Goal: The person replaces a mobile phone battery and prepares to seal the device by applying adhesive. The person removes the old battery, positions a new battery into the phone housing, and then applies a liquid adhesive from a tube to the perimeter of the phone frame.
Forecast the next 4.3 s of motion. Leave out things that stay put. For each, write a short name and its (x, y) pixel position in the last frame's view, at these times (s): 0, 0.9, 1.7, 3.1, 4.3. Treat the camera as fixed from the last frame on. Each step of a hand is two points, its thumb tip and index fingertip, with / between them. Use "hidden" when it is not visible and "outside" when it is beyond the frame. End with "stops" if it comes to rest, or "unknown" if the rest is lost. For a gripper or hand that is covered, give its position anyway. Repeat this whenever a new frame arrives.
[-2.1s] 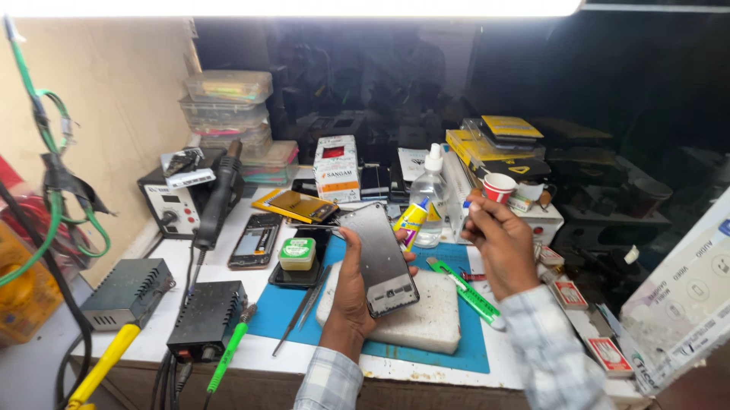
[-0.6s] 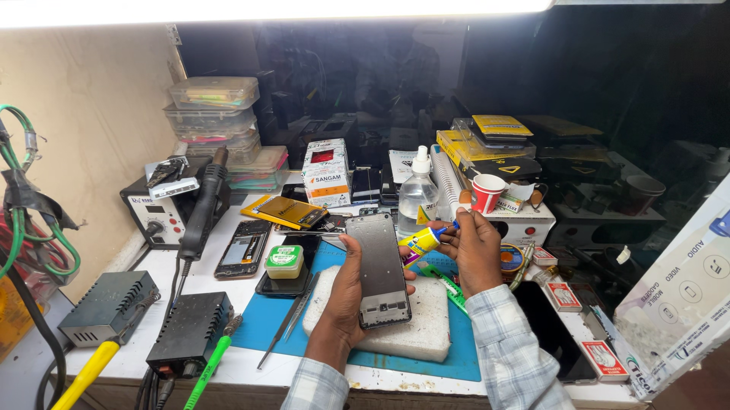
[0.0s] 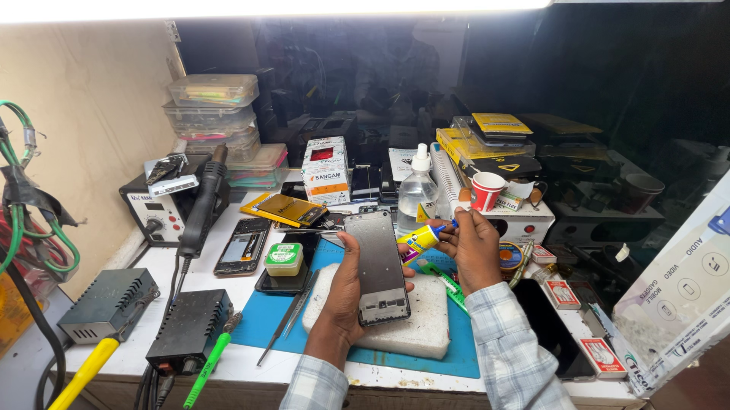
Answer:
grey phone frame: (378, 266) (379, 267) (380, 267) (364, 269) (334, 265)
yellow adhesive tube with blue cap: (419, 240) (413, 242) (414, 243) (437, 232) (395, 264)
left hand: (341, 234)/(404, 250) (359, 232)/(403, 251) (353, 231)/(401, 250) (316, 238)/(379, 234) (276, 261)/(336, 234)
right hand: (461, 209)/(447, 217) (448, 224)/(445, 221) (433, 223)/(432, 235) (476, 226)/(470, 235) (391, 293)/(392, 281)

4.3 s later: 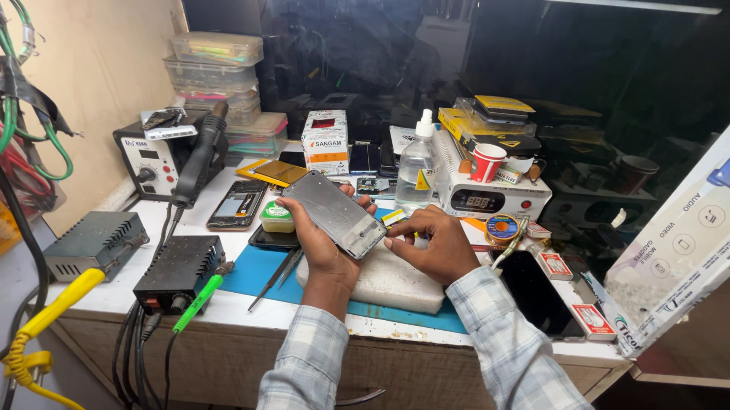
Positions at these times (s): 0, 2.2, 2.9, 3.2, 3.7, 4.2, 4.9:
flat phone part with yellow film: (279, 172) (279, 172) (281, 175) (284, 172) (291, 176) (314, 163) (411, 232)
left hand: (277, 203)/(338, 185) (283, 201)/(346, 184) (273, 230)/(330, 197) (271, 227)/(330, 195) (277, 224)/(334, 195) (278, 221)/(334, 188) (271, 203)/(333, 178)

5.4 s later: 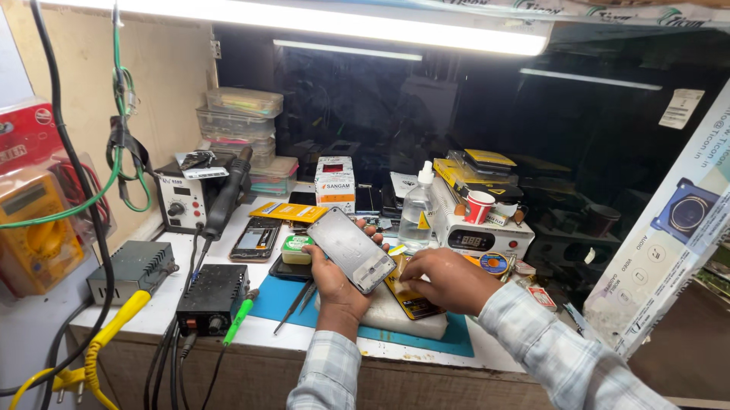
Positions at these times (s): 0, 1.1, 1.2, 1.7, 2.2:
right hand: (405, 290)/(407, 283) (396, 300)/(395, 297) stops

